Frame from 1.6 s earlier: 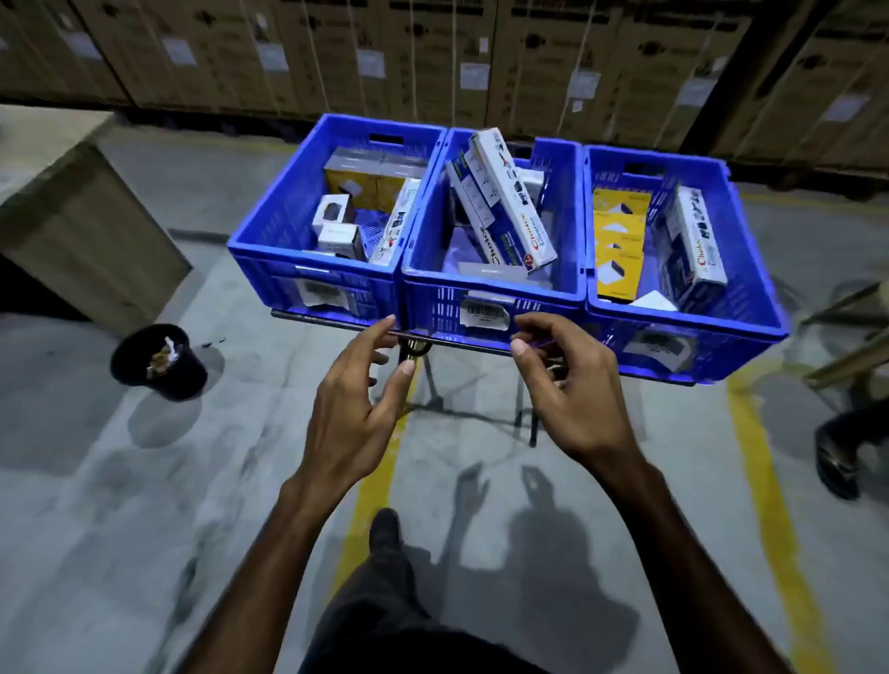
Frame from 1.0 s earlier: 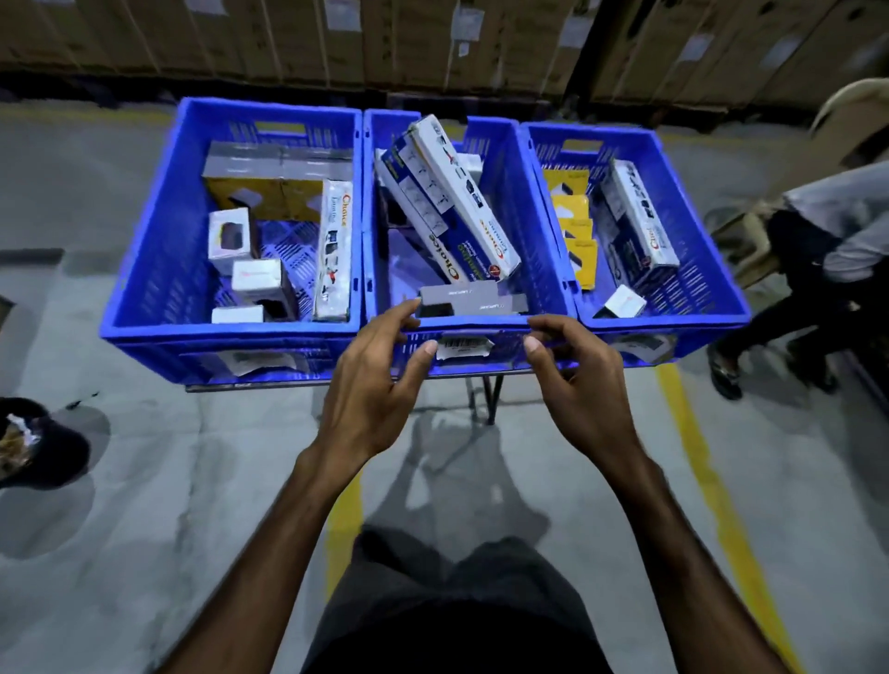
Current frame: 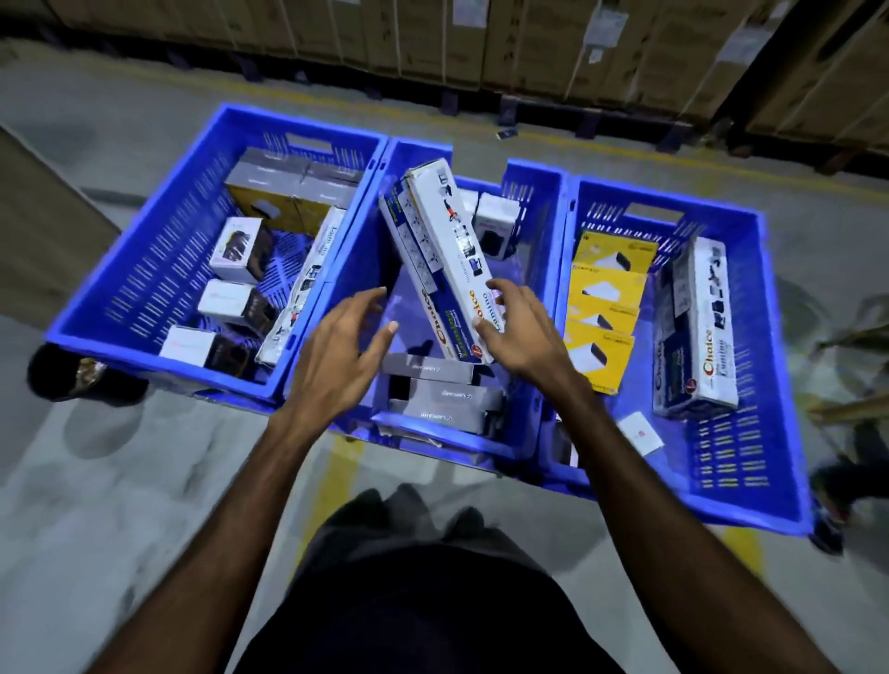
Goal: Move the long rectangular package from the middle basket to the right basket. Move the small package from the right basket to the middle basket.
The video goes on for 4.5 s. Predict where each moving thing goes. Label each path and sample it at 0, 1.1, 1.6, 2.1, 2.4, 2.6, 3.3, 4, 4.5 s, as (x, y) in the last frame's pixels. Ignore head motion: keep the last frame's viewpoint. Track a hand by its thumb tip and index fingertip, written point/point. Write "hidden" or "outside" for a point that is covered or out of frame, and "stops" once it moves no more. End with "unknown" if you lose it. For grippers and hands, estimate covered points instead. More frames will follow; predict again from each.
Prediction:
long white and blue Choice extension socket box: (442, 261) (619, 250) (682, 302) (672, 313) (681, 317) stops
small white and brown charger box: (638, 435) (638, 435) (638, 435) (638, 435) (638, 435) (631, 443) (688, 393) (725, 402) (726, 367)
small white and brown charger box: hidden (567, 432) (567, 432) (567, 432) (567, 432) (567, 432) (567, 432) (563, 437) (607, 398)
left hand: (392, 322)/(383, 290) (484, 340)/(493, 316) (584, 361)/(586, 340) (616, 377)/(612, 358) (603, 383)/(603, 366) (594, 389)/(594, 373) (591, 384)/(609, 373) (594, 415)/(562, 430) (601, 416)/(597, 364)
right hand: (476, 322)/(488, 288) (613, 301)/(673, 294) (701, 308)/(746, 300) (688, 338)/(728, 324) (687, 388)/(689, 370) (664, 437)/(640, 406) (702, 411)/(720, 385) (779, 427)/(763, 425) (770, 395)/(740, 385)

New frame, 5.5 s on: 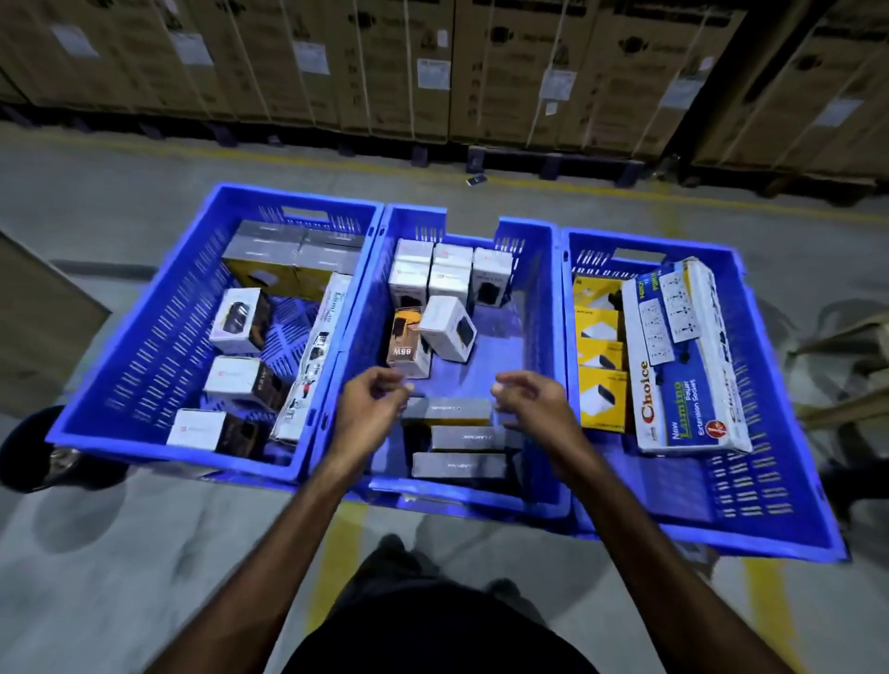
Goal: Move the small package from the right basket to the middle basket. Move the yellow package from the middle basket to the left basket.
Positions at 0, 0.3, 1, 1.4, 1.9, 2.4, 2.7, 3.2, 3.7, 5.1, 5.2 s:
small white and brown charger box: (240, 320) (240, 320) (240, 320) (240, 320) (240, 320) (240, 320) (240, 320) (240, 320) (247, 321) (421, 364) (445, 373)
small white and brown charger box: (244, 382) (244, 382) (244, 382) (244, 382) (244, 382) (244, 382) (244, 382) (244, 382) (242, 380) (482, 406) (489, 409)
flat yellow and grey Lapcare box: (447, 410) (447, 410) (435, 385) (343, 337) (215, 333) (255, 302) (270, 301) stops
flat yellow and grey Lapcare box: (469, 438) (469, 438) (462, 427) (450, 376) (335, 332) (288, 301) (292, 308) stops
left hand: (410, 387)/(405, 381) (406, 416)/(417, 391) (406, 403)/(397, 389) (321, 368)/(321, 374) (190, 327)/(178, 353) (242, 310)/(220, 310) (229, 332)/(217, 304) (179, 362)/(180, 349) (235, 325)/(247, 303) (373, 398)/(407, 311) (402, 405)/(438, 331)
right hand: (493, 388)/(494, 382) (511, 428)/(498, 413) (488, 427)/(492, 410) (497, 365)/(496, 358) (351, 306)/(357, 309) (283, 294)/(301, 289) (281, 318)/(288, 293) (234, 410)/(241, 403) (227, 389)/(231, 339) (473, 358)/(494, 390) (471, 364)/(497, 390)

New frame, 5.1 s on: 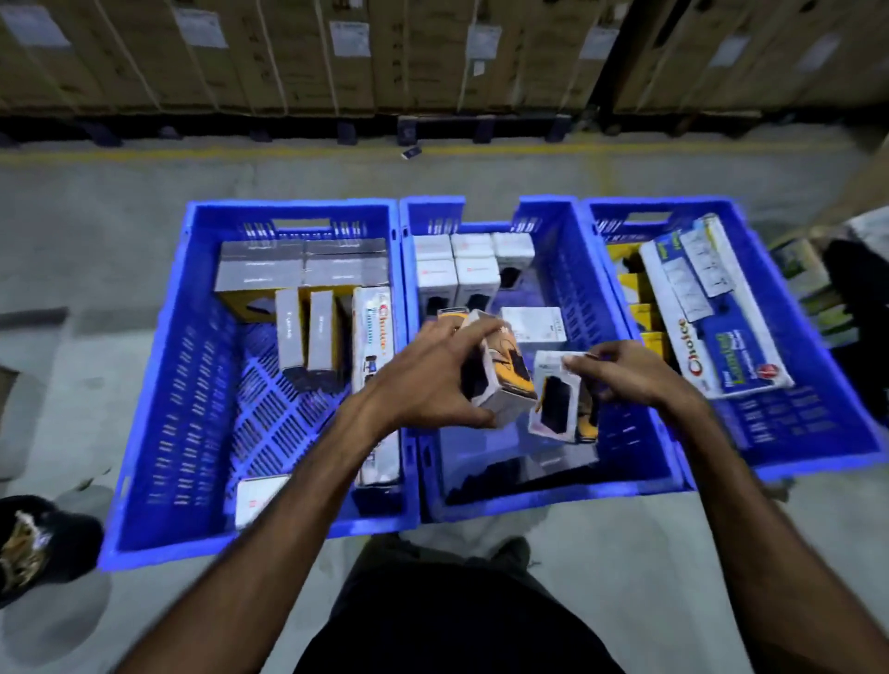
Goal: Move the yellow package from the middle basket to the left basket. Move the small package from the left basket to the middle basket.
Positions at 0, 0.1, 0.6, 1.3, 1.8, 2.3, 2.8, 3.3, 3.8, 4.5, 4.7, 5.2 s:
long white and blue Choice extension socket box: (375, 378) (375, 378) (375, 378) (375, 378) (375, 378) (375, 378) (375, 378) (375, 372) (355, 367) (542, 306) (607, 330) (701, 343)
small white and brown charger box: (561, 397) (561, 398) (554, 367) stops
small white and brown charger box: (261, 500) (261, 500) (261, 500) (261, 500) (292, 485) (363, 414) (532, 389) (467, 458) stops
left hand: (497, 424)/(500, 322) (509, 420)/(517, 333) (483, 400)/(479, 366) (263, 489)/(257, 452) (306, 491)/(270, 471) (307, 436)/(322, 416) (407, 396)/(388, 370) (389, 408)/(367, 380) (375, 423)/(328, 371) (541, 387)/(510, 337) (615, 404)/(582, 355) (676, 426)/(664, 389)
right hand: (564, 355)/(585, 382) (553, 359)/(579, 379) (553, 350)/(551, 343) (368, 468)/(360, 458) (394, 438)/(388, 433) (405, 431)/(398, 342) (576, 394)/(569, 339) (593, 407)/(584, 385) (592, 395)/(581, 376) (579, 376)/(585, 326) (636, 379)/(659, 333) (731, 405)/(756, 346)

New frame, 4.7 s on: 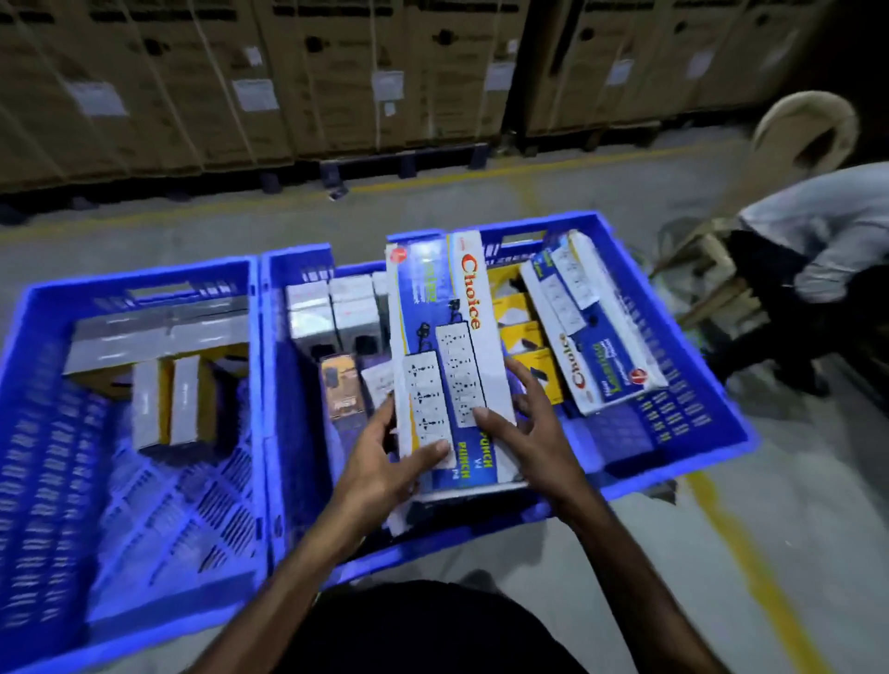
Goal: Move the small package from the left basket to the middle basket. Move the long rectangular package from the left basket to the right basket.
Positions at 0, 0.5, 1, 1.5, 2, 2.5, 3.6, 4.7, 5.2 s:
long white and blue Choice extension socket box: (593, 322) (593, 322) (593, 322) (593, 322) (593, 322) (599, 343) (611, 364) stops
long white and blue Choice extension socket box: (451, 364) (569, 358) (555, 389) stops
flat yellow and grey Lapcare box: (506, 281) (506, 281) (506, 281) (506, 281) (512, 271) (520, 285) (541, 268) (480, 220) (168, 471)
flat yellow and grey Lapcare box: (513, 308) (513, 308) (513, 308) (513, 308) (513, 308) (513, 308) (545, 287) (478, 245) (248, 407)
left hand: (451, 444)/(425, 394) (527, 454)/(518, 415) (522, 344)/(525, 333) (508, 262)/(509, 250) (499, 276)/(495, 263) (510, 292)/(496, 274) (515, 302)/(510, 278) (477, 244)/(462, 251) (158, 507)/(176, 510)
right hand: (470, 414)/(500, 361) (595, 418)/(616, 355) (602, 373)/(603, 345) (545, 288)/(541, 284) (531, 286)/(526, 293) (557, 274)/(558, 257) (588, 276)/(587, 272) (502, 210)/(489, 211) (267, 358)/(267, 351)

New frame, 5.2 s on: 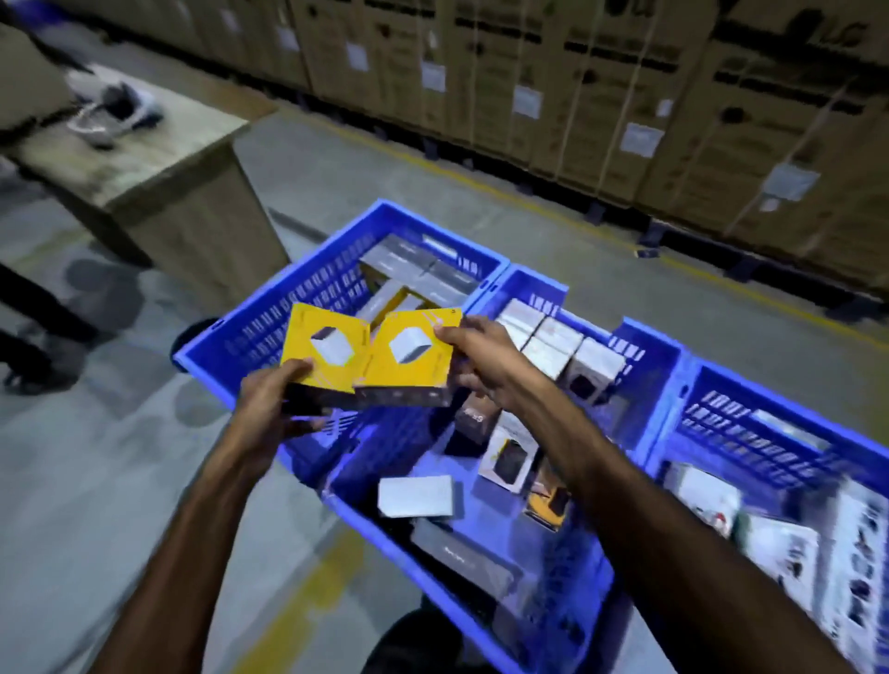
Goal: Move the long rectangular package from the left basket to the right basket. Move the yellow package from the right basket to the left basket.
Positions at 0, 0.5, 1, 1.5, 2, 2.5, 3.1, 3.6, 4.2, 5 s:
long white and blue Choice extension socket box: (778, 563) (778, 563) (778, 563) (778, 563) outside (828, 633) outside outside stops
long white and blue Choice extension socket box: (688, 521) (688, 521) (688, 521) (688, 521) (661, 619) (717, 648) outside (661, 673) stops
flat yellow and grey Lapcare box: (325, 352) (308, 352) (275, 362) stops
flat yellow and grey Lapcare box: (410, 356) (347, 375) (312, 383) stops
flat yellow and grey Lapcare box: hidden hidden hidden hidden hidden hidden (780, 562) (780, 562) (676, 521) (765, 456)
flat yellow and grey Lapcare box: hidden hidden hidden hidden hidden hidden (777, 627) (777, 627) (664, 582) (775, 558)
left hand: (311, 367)/(316, 377) (265, 341)/(252, 321) (463, 389)/(466, 374) (702, 575)/(718, 539) (806, 540)/(742, 506) outside/(808, 548) outside (756, 534)/(757, 539) (673, 501)/(684, 488) (736, 473)/(719, 449)
right hand: (438, 334)/(445, 331) (373, 343)/(390, 325) (595, 391)/(588, 385) (825, 586)/(849, 554) (746, 601)/(877, 571) outside/(886, 634) outside (811, 600)/(800, 611) (683, 589)/(685, 544) (819, 532)/(814, 527)

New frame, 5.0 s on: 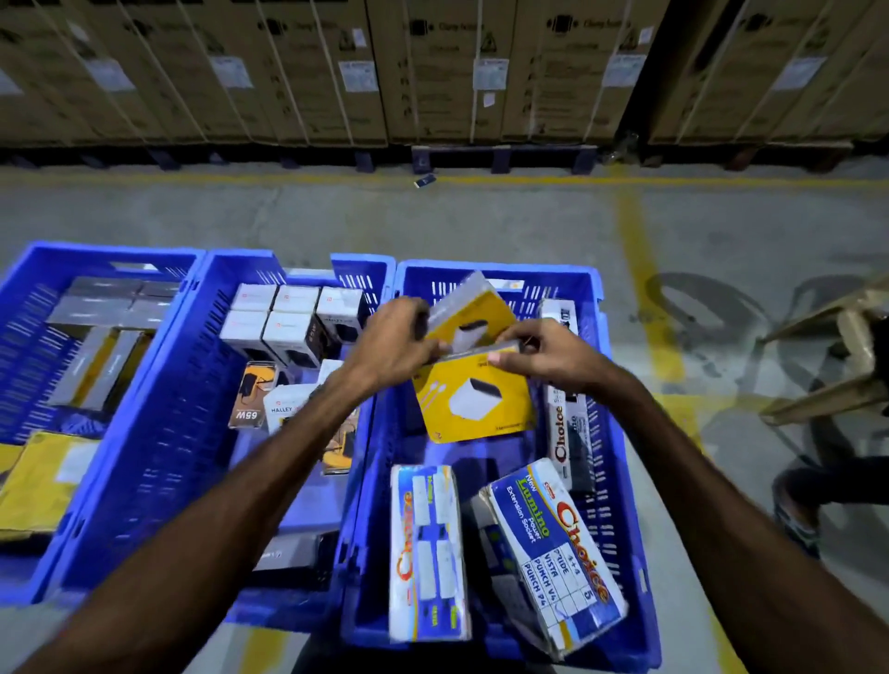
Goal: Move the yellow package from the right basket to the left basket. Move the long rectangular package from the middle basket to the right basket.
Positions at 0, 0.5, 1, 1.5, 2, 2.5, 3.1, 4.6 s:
long white and blue Choice extension socket box: (549, 556) (549, 556) (549, 556) (549, 556) (549, 556) (549, 556) (547, 581) (418, 409)
long white and blue Choice extension socket box: (428, 553) (428, 553) (428, 553) (428, 553) (428, 553) (428, 553) (428, 560) (382, 394)
flat yellow and grey Lapcare box: (469, 317) (254, 346) (12, 462) outside (24, 369) stops
flat yellow and grey Lapcare box: (472, 395) (332, 348) (68, 417) (28, 356) (42, 384) stops
left hand: (442, 344)/(423, 332) (253, 379)/(250, 388) outside outside (36, 431)/(38, 425) (225, 469)/(230, 440) outside/(410, 485) (221, 490)/(224, 475)
right hand: (487, 358)/(495, 355) (372, 314)/(375, 328) (39, 394)/(66, 389) outside (67, 403)/(86, 398) (237, 440)/(248, 413) (483, 582)/(491, 442) (282, 457)/(285, 457)

